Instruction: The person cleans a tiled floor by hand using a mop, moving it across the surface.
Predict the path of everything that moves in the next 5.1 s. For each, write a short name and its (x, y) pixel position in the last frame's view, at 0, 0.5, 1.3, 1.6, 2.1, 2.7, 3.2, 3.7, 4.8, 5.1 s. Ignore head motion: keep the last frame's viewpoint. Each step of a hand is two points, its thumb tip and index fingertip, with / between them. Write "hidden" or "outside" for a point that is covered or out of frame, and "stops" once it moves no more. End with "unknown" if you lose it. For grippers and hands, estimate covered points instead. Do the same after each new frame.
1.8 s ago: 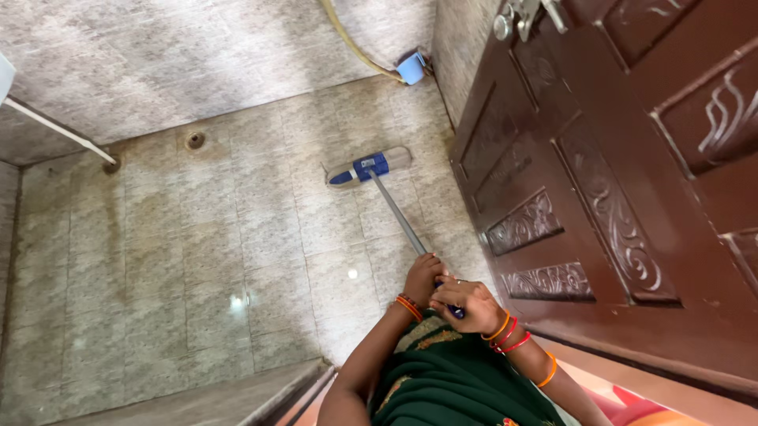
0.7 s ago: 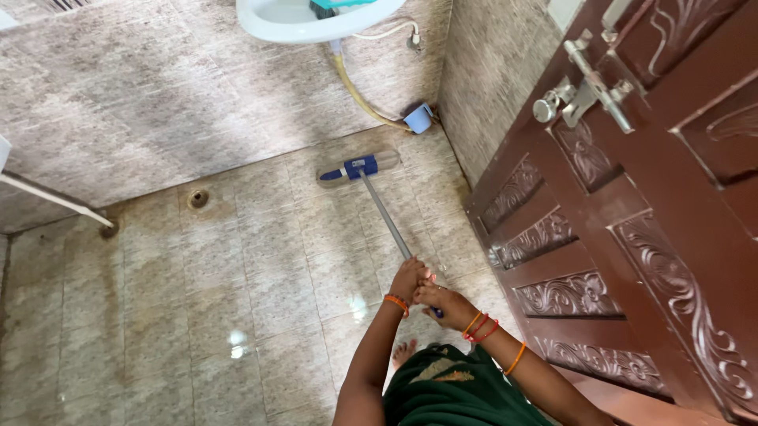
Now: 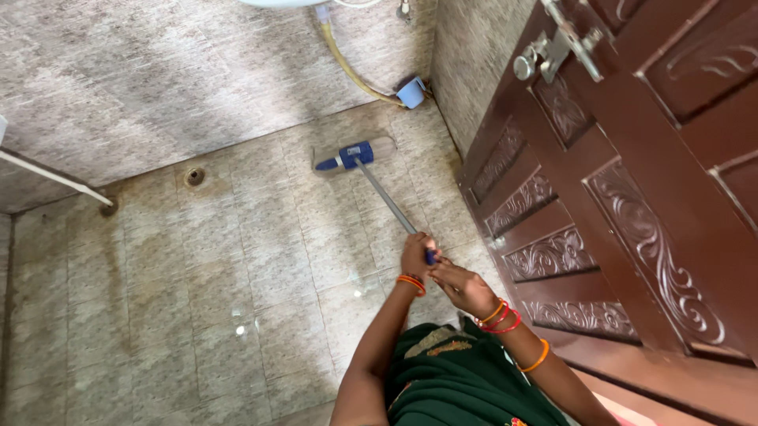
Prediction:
blue flat mop with grey handle: (390, 202) (444, 276) (367, 199) (365, 182) (395, 220) (447, 292) (375, 232) (343, 192) (481, 274) (462, 246)
left hand: (437, 257)/(430, 252) (509, 321)/(497, 319) (425, 240)/(413, 247) (414, 247)/(411, 241) (457, 263)/(452, 264) (529, 327)/(517, 319) (445, 269)/(434, 272) (400, 239)/(392, 227) (570, 334)/(539, 335) (537, 296)/(511, 301)
right hand: (437, 280)/(431, 270) (508, 354)/(497, 359) (402, 266)/(392, 268) (406, 268)/(401, 252) (446, 291)/(444, 273) (535, 351)/(530, 361) (426, 293)/(423, 301) (402, 258)/(389, 253) (576, 379)/(555, 362) (538, 336)/(521, 323)

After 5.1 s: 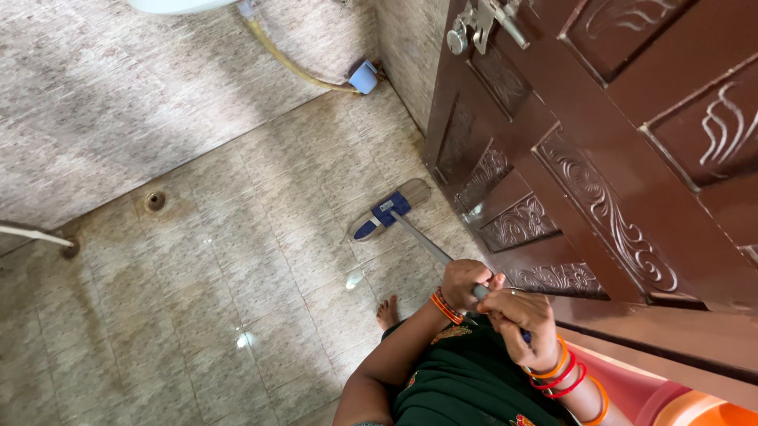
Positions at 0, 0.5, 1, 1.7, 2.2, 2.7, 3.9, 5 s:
blue flat mop with grey handle: (424, 240) (373, 195) (380, 188) (426, 245) (405, 227) (379, 183) (419, 241) (377, 193)
left hand: (503, 275)/(481, 284) (424, 239)/(416, 242) (422, 256)/(421, 247) (487, 298)/(486, 290) (456, 272)/(458, 271) (412, 251)/(411, 240) (471, 285)/(473, 282) (419, 253)/(419, 250)
right hand: (505, 317)/(487, 308) (408, 271)/(393, 262) (418, 288)/(407, 288) (487, 337)/(466, 335) (448, 315)/(437, 314) (414, 280)/(401, 281) (475, 330)/(463, 333) (425, 301)/(409, 304)

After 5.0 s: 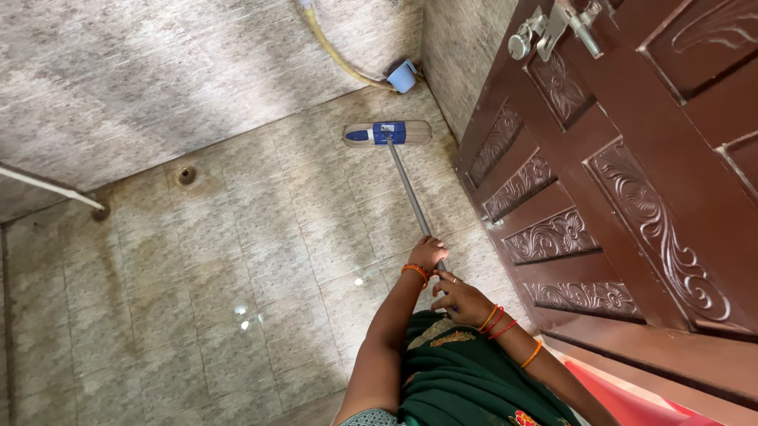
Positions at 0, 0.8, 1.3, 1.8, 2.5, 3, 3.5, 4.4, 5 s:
blue flat mop with grey handle: (411, 195) (465, 275) (415, 224) (385, 175) (441, 228) (460, 262) (383, 219) (381, 205) (465, 274)
left hand: (444, 260)/(445, 257) (516, 320)/(519, 315) (485, 281)/(479, 271) (438, 231)/(438, 225) (521, 283)/(514, 272) (549, 300)/(535, 280) (448, 250)/(445, 245) (438, 256)/(437, 247) (557, 325)/(550, 309)
right hand: (449, 309)/(433, 311) (544, 394)/(523, 392) (484, 321)/(465, 322) (435, 262)/(422, 261) (541, 320)/(526, 311) (575, 334)/(552, 325) (449, 293)/(423, 287) (443, 298)/(431, 291) (543, 341)/(527, 334)

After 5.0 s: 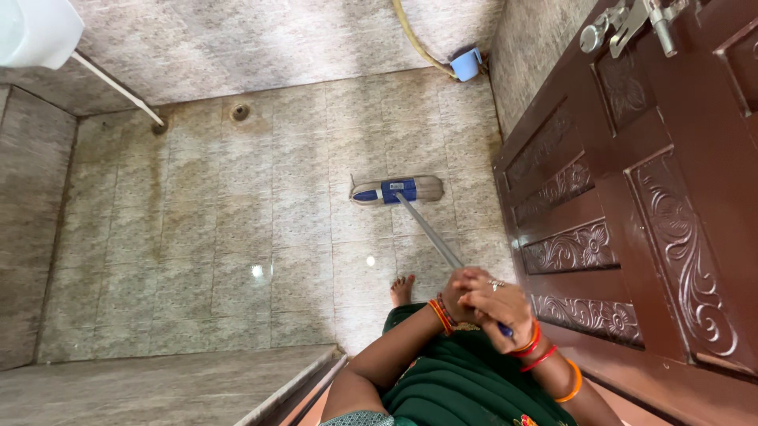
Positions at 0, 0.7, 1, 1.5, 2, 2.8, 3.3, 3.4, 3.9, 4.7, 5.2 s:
blue flat mop with grey handle: (431, 233) (374, 153) (364, 134) (389, 160) (425, 228) (376, 149) (391, 156) (404, 169) (456, 241) (375, 141) (392, 143)
left hand: (506, 308)/(505, 291) (425, 217)/(426, 199) (403, 198)/(407, 187) (439, 216)/(438, 210) (477, 293)/(472, 280) (416, 218)/(415, 210) (437, 218)/(438, 212) (457, 230)/(453, 223) (518, 299)/(511, 291) (415, 200)/(416, 198) (437, 210)/(435, 204)
right hand: (481, 311)/(466, 299) (401, 218)/(384, 210) (392, 219)/(388, 193) (429, 230)/(427, 211) (457, 305)/(450, 309) (402, 231)/(397, 210) (435, 244)/(436, 225) (449, 244)/(451, 229) (518, 313)/(502, 316) (398, 211)/(387, 205) (425, 228)/(425, 206)

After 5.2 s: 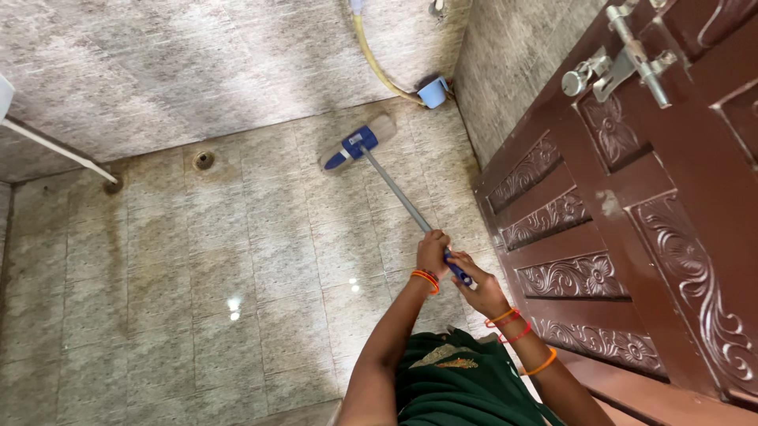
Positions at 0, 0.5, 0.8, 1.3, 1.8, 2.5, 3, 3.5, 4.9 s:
blue flat mop with grey handle: (399, 193) (477, 293) (495, 321) (456, 289) (412, 200) (444, 231) (478, 281) (419, 211) (494, 293)
left hand: (452, 253)/(449, 247) (559, 339)/(556, 324) (557, 363)/(556, 348) (504, 339)/(499, 338) (450, 250)/(444, 250) (488, 291)/(484, 289) (527, 341)/(518, 333) (457, 283)/(449, 275) (558, 352)/(548, 342)
right hand: (452, 280)/(450, 258) (563, 355)/(566, 339) (580, 410)/(566, 396) (493, 387)/(490, 384) (436, 274)/(420, 268) (488, 328)/(483, 314) (536, 374)/(524, 362) (449, 302)/(441, 294) (571, 394)/(563, 387)

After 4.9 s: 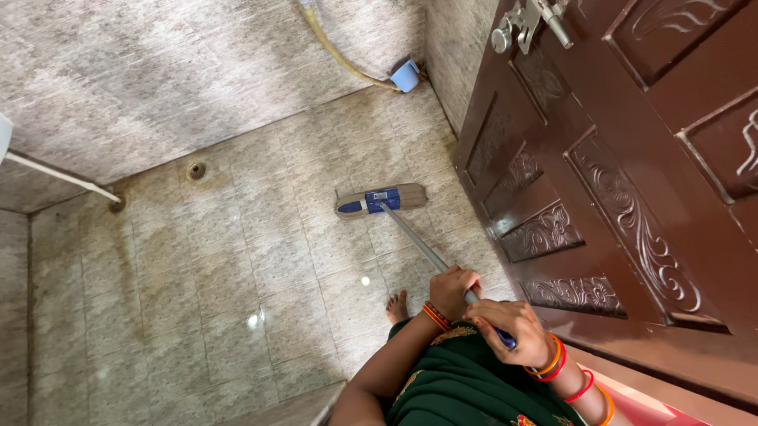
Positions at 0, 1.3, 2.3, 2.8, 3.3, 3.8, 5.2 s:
blue flat mop with grey handle: (418, 241) (378, 210) (371, 217) (363, 181) (389, 215) (393, 245) (388, 208)
left hand: (487, 291)/(478, 284) (443, 266)/(438, 257) (417, 265)/(416, 262) (408, 248)/(407, 240) (441, 270)/(437, 265) (431, 287)/(434, 286) (437, 261)/(435, 257)
right hand: (480, 320)/(472, 315) (426, 279)/(426, 285) (384, 299)/(386, 305) (388, 267)/(389, 266) (425, 301)/(429, 309) (411, 346)/(408, 345) (427, 296)/(430, 296)

